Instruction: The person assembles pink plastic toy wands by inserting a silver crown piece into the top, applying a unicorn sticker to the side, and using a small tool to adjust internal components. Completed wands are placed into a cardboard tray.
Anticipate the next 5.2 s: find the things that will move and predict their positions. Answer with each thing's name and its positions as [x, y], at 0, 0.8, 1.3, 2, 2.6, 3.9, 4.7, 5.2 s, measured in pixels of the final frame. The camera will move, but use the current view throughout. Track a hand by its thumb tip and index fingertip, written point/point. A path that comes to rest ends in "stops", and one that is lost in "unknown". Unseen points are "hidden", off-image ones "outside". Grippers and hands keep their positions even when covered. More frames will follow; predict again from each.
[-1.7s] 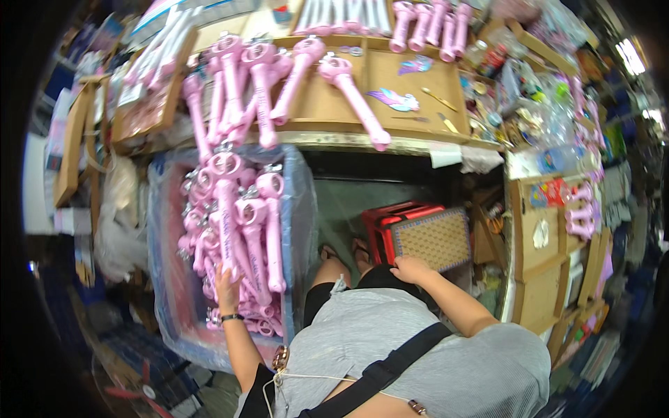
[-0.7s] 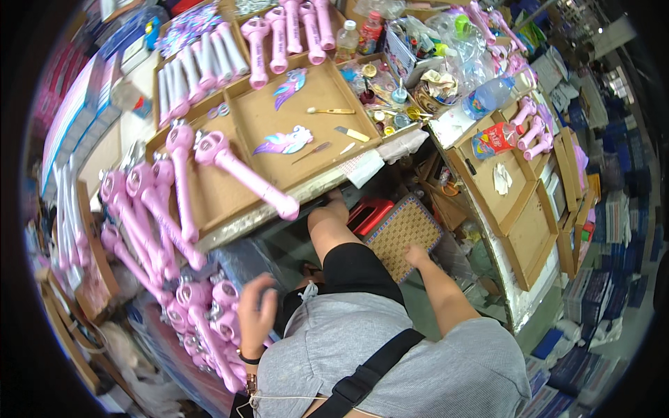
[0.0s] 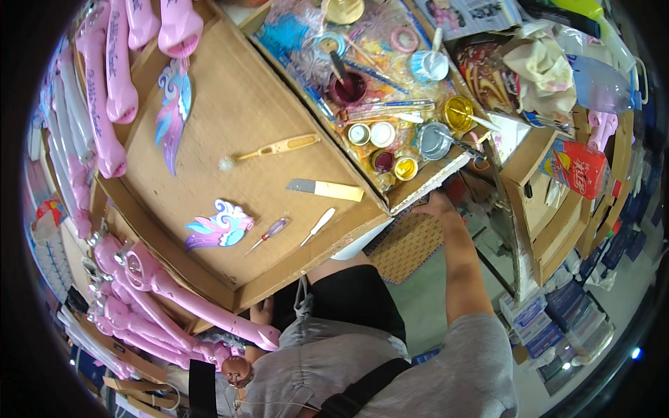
pink toy wand with silver crown: [183, 296] [183, 296] [183, 296] [183, 296] [183, 296] [204, 301] [192, 301] [195, 299]
small red-handled screwdriver: [269, 234] [269, 234] [269, 234] [269, 234] [269, 234] [269, 234] [264, 234] [211, 350]
left hand: [268, 295]/[265, 289] [278, 284]/[274, 278] [292, 256]/[296, 254] [301, 248]/[303, 244] [287, 250]/[289, 248] [231, 346]/[213, 328] [173, 355]/[155, 309] [174, 346]/[163, 302]
right hand: [412, 212]/[426, 189] [396, 220]/[407, 207] [418, 183]/[417, 185] [369, 159]/[368, 162] [365, 156]/[365, 160] [298, 315]/[284, 304] [277, 228]/[266, 210] [232, 340]/[218, 347]

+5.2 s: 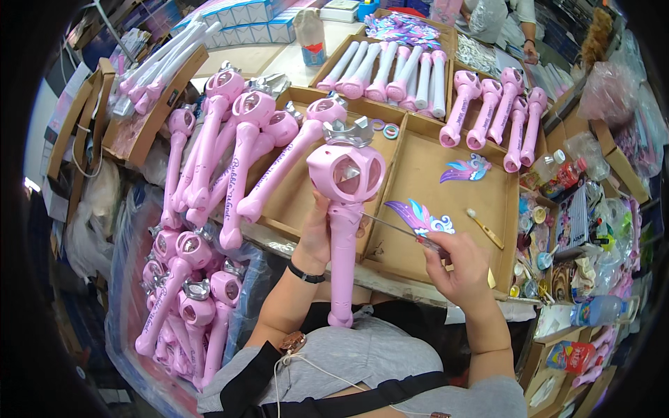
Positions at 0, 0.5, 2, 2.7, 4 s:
pink toy wand with silver crown: [345, 217] [344, 228] [386, 252] [390, 251] [349, 248]
small red-handled screwdriver: [410, 234] [400, 249] [428, 263] [432, 260] [408, 254]
left hand: [308, 190]/[357, 182] [316, 205]/[351, 196] [398, 258]/[365, 209] [402, 259]/[363, 207] [324, 231]/[362, 217]
right hand: [426, 251]/[433, 237] [417, 263]/[423, 251] [433, 276]/[442, 269] [436, 267]/[450, 267] [414, 265]/[419, 251]

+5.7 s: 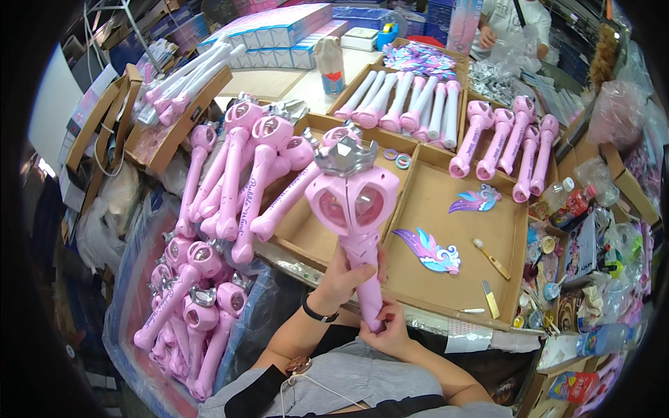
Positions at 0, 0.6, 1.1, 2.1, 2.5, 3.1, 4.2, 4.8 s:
pink toy wand with silver crown: [361, 246] [358, 263] [363, 255] [341, 272] [339, 274] [340, 263] [344, 271] [344, 271]
left hand: [372, 264]/[381, 250] [336, 258]/[375, 232] [371, 274]/[391, 250] [360, 288]/[333, 225] [355, 285]/[331, 232] [318, 244]/[344, 237] [359, 268]/[336, 225] [352, 265]/[337, 230]
right hand: [359, 325]/[380, 312] [357, 336]/[378, 323] [359, 336]/[379, 324] [399, 288]/[396, 296] [397, 291]/[392, 305] [403, 285]/[408, 291] [403, 280]/[398, 293] [401, 289]/[402, 290]

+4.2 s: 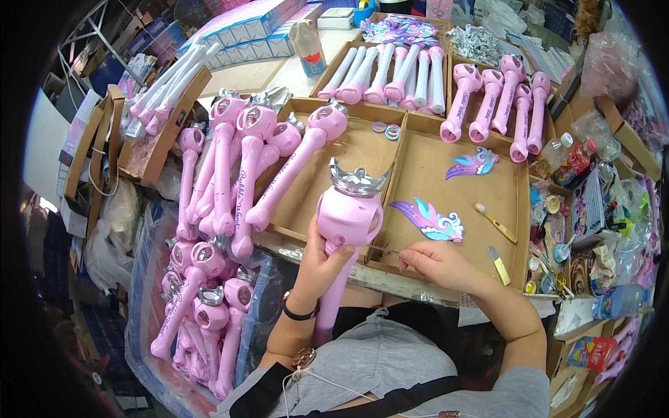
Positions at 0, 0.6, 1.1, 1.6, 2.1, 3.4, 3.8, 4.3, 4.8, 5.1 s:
pink toy wand with silver crown: [342, 251] [341, 251] [315, 218] [368, 223] [362, 230] [352, 248] [351, 256] [320, 267] [337, 290] [363, 319]
small red-handled screwdriver: [397, 253] [397, 255] [381, 292] [404, 289] [404, 298] [397, 212] [423, 205] [407, 278] [413, 288] [433, 312]
left hand: [355, 246]/[328, 205] [348, 244]/[330, 210] [254, 213]/[317, 174] [380, 248]/[375, 216] [332, 239]/[364, 199] [303, 203]/[351, 184] [289, 238]/[343, 187] [279, 271]/[306, 227] [314, 346]/[322, 246] [346, 391]/[363, 298]
right hand: [403, 254]/[400, 268] [402, 263]/[404, 264] [362, 322]/[382, 294] [363, 310]/[389, 294] [365, 317]/[387, 302] [353, 233]/[380, 201] [365, 242]/[396, 213] [427, 294]/[434, 280] [429, 302]/[432, 288] [441, 324]/[444, 305]

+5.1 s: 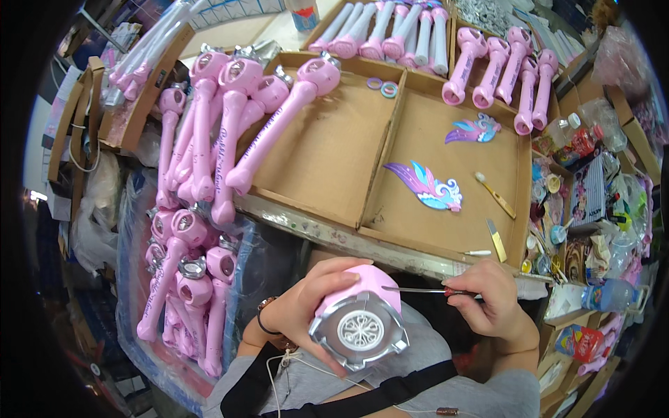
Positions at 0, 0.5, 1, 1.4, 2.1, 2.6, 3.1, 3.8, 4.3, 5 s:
pink toy wand with silver crown: [356, 298] [369, 330] [378, 305] [343, 233] [321, 230] [329, 238] [330, 235] [310, 241] [301, 235] [360, 234]
small red-handled screwdriver: [434, 292] [437, 335] [442, 298] [436, 235] [381, 259] [388, 252] [389, 250] hidden hidden [449, 251]
purple and blue wing decoration: [426, 187] [426, 187] [426, 187] [426, 187] [426, 187] [426, 187] [426, 187] [427, 182] [418, 191] [472, 209]
left hand: [338, 376]/[357, 275] [357, 375]/[376, 324] [343, 372]/[376, 283] [300, 241]/[343, 186] [268, 219]/[320, 189] [334, 263]/[298, 187] [317, 253]/[303, 189] [250, 221]/[307, 206] [241, 212]/[306, 191] [316, 204]/[369, 200]
right hand: [441, 304]/[446, 285] [445, 346]/[450, 327] [458, 305]/[452, 302] [446, 253]/[452, 238] [390, 269]/[395, 256] [396, 249]/[386, 261] [397, 261]/[396, 255] [452, 204]/[465, 201] [450, 200]/[456, 191] [406, 220]/[390, 225]

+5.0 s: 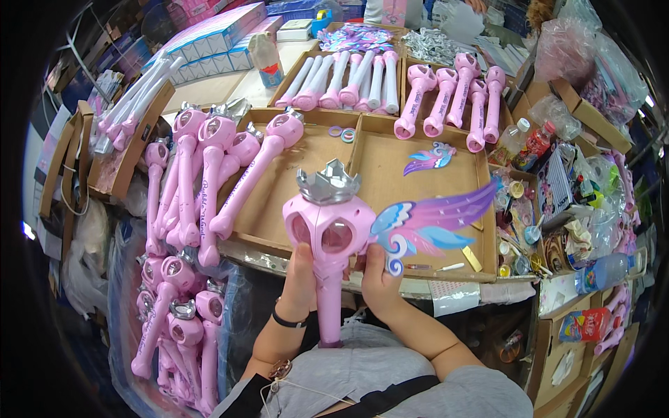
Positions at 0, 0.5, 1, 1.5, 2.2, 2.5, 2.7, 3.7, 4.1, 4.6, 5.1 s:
pink toy wand with silver crown: [329, 261] [324, 267] [329, 274] [287, 250] [328, 275] [331, 279] [335, 274] [309, 267] [301, 237] [328, 227] [335, 236]
purple and blue wing decoration: [429, 225] [427, 243] [435, 254] [365, 274] [429, 272] [436, 266] [433, 254] [384, 207] [400, 211] stops
left hand: [287, 237]/[335, 232] [284, 253]/[333, 241] [290, 263]/[337, 248] [237, 231]/[285, 189] [286, 244]/[340, 243] [292, 249]/[347, 243] [298, 252]/[347, 244] [262, 243]/[317, 238] [255, 215]/[309, 194] [339, 251]/[332, 228] [332, 251]/[323, 209]
right hand: [368, 243]/[356, 250] [360, 255]/[354, 258] [360, 256]/[355, 269] [329, 318]/[328, 314] [350, 267]/[347, 272] [363, 272]/[355, 278] [362, 265]/[354, 271] [351, 255]/[351, 271] [322, 335]/[319, 311] [338, 308]/[356, 280] [341, 314]/[359, 284]

